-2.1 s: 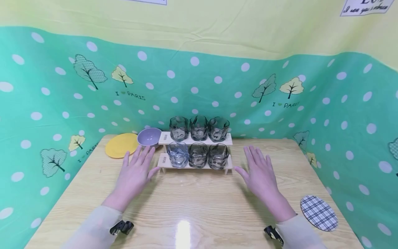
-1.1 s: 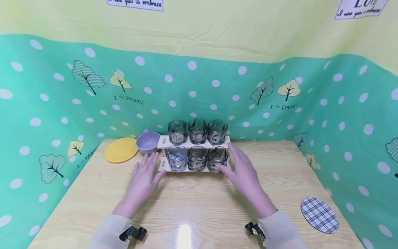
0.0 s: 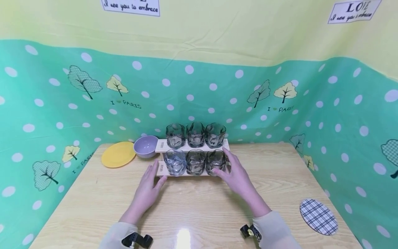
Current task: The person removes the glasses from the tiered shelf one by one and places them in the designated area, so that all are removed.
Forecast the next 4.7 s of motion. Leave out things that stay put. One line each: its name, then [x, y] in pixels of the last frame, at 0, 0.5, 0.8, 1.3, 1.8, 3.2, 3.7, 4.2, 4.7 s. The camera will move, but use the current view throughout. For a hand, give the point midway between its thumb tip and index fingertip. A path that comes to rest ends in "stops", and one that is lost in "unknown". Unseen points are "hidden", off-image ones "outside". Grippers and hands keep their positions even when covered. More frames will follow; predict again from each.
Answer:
smoky brown glass tumbler: [216, 161] [216, 161] [216, 162] [216, 162] [218, 162] [244, 154] [244, 156] stops
right hand: [216, 159] [215, 160] [215, 160] [215, 160] [216, 161] [244, 151] [245, 152] stops

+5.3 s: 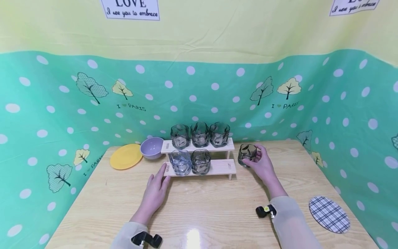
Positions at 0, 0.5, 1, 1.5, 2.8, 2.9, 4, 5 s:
smoky brown glass tumbler: [201, 161] [201, 161] [201, 161] [201, 161] [201, 163] [201, 163] [201, 163] [225, 162]
right hand: [249, 153] [251, 149] [246, 140] [220, 142] [199, 157] [199, 157] [199, 159] [224, 158]

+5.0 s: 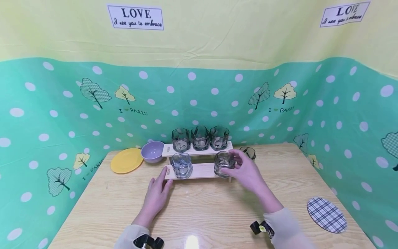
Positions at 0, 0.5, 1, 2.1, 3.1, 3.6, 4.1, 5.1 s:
smoky brown glass tumbler: [225, 164] [246, 163] [266, 166] [268, 159] stops
right hand: [224, 160] [246, 160] [266, 162] [269, 155] [267, 156] [268, 151] [252, 146] [204, 153]

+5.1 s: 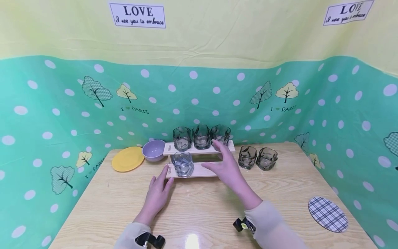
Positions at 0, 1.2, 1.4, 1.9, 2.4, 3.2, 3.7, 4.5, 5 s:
clear bluish glass tumbler: [183, 165] [183, 165] [183, 164] [183, 164] [184, 164] [188, 166] [200, 170] [232, 167] [250, 160]
right hand: [205, 152] [183, 162] [182, 162] [181, 162] [181, 162] [185, 165] [198, 170] [231, 166] [250, 161]

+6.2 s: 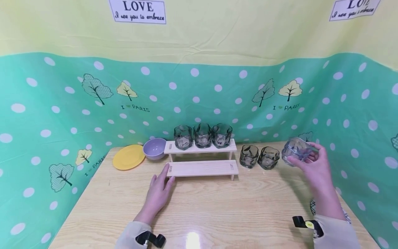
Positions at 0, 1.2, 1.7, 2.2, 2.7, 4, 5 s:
clear bluish glass tumbler: [295, 152] [293, 161] [290, 160] stops
right hand: [299, 148] [296, 159] [294, 159] [293, 158] [293, 149] [231, 131] [220, 129]

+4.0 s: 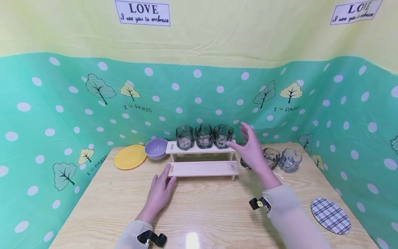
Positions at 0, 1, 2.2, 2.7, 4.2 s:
dark grey-green glass tumbler: [223, 136] [223, 136] [225, 137] [228, 141] [254, 161]
right hand: [233, 132] [222, 130] [222, 133] [224, 138] [254, 160]

